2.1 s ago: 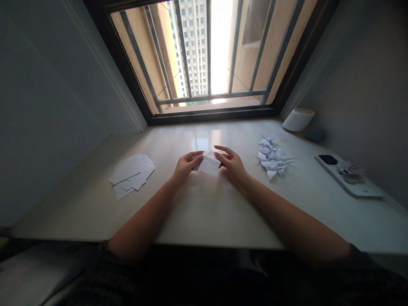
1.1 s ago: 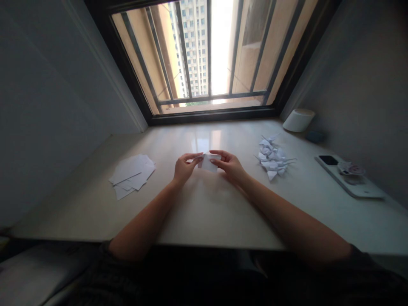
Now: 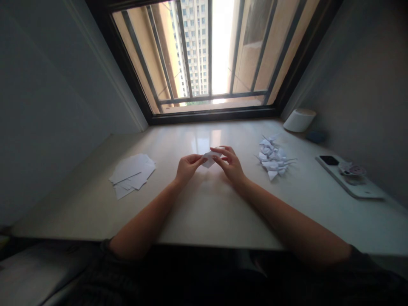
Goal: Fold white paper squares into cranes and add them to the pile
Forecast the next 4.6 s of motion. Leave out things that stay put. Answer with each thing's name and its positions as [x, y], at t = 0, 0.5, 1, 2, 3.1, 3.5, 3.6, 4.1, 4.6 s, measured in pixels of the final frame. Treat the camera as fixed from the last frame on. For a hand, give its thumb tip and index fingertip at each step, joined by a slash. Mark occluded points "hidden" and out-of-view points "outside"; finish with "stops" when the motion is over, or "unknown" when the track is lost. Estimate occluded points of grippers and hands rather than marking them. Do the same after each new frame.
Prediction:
right hand: [213, 158]/[212, 150] [210, 161]/[208, 152] [210, 163]/[206, 153] [209, 162]/[207, 159] [208, 164]/[213, 167] [213, 156]/[212, 156] [213, 157]/[211, 155] [213, 158]/[211, 155] [211, 160]/[211, 151]

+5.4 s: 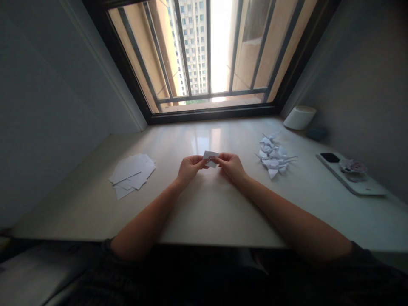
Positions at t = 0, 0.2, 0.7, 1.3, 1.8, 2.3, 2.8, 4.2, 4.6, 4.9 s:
right hand: [212, 157]/[215, 164] [212, 157]/[215, 163] [213, 156]/[214, 163] [212, 157]/[214, 163] [213, 156]/[216, 160] [218, 151]/[217, 159] [217, 151]/[216, 158] [213, 155]/[212, 159] stops

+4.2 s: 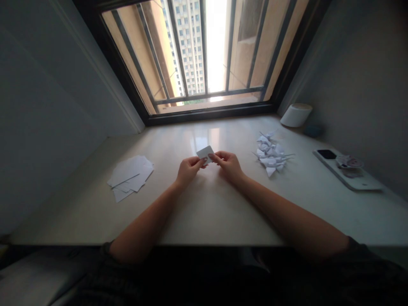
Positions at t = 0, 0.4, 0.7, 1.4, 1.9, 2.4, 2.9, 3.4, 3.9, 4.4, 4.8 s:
left hand: [207, 159]/[207, 163] [203, 155]/[205, 161] [210, 161]/[209, 163] [207, 159]/[208, 163] [207, 158]/[208, 162] [206, 157]/[207, 161] [205, 158]/[206, 164] [205, 157]/[205, 162] [199, 153]/[203, 158] [200, 153]/[202, 158] [193, 149]/[197, 149]
right hand: [211, 155]/[210, 159] [211, 155]/[210, 160] [212, 154]/[212, 159] [209, 160]/[211, 163] [212, 155]/[211, 159] [216, 150]/[215, 157] [212, 154]/[213, 161] [205, 163]/[208, 165] stops

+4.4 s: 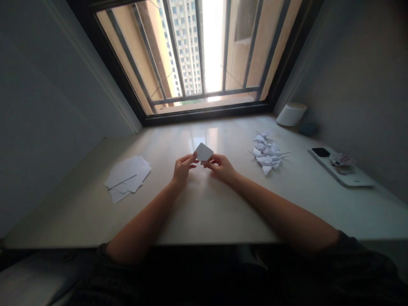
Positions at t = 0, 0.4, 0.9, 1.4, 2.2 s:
left hand: [197, 153]/[200, 158] [191, 149]/[194, 149] [197, 153]/[197, 155] [204, 158]/[204, 159] [199, 155]/[200, 155]
right hand: [202, 163]/[202, 164] [203, 163]/[204, 166] [209, 154]/[210, 157] [212, 152]/[212, 145] [205, 161]/[204, 154]

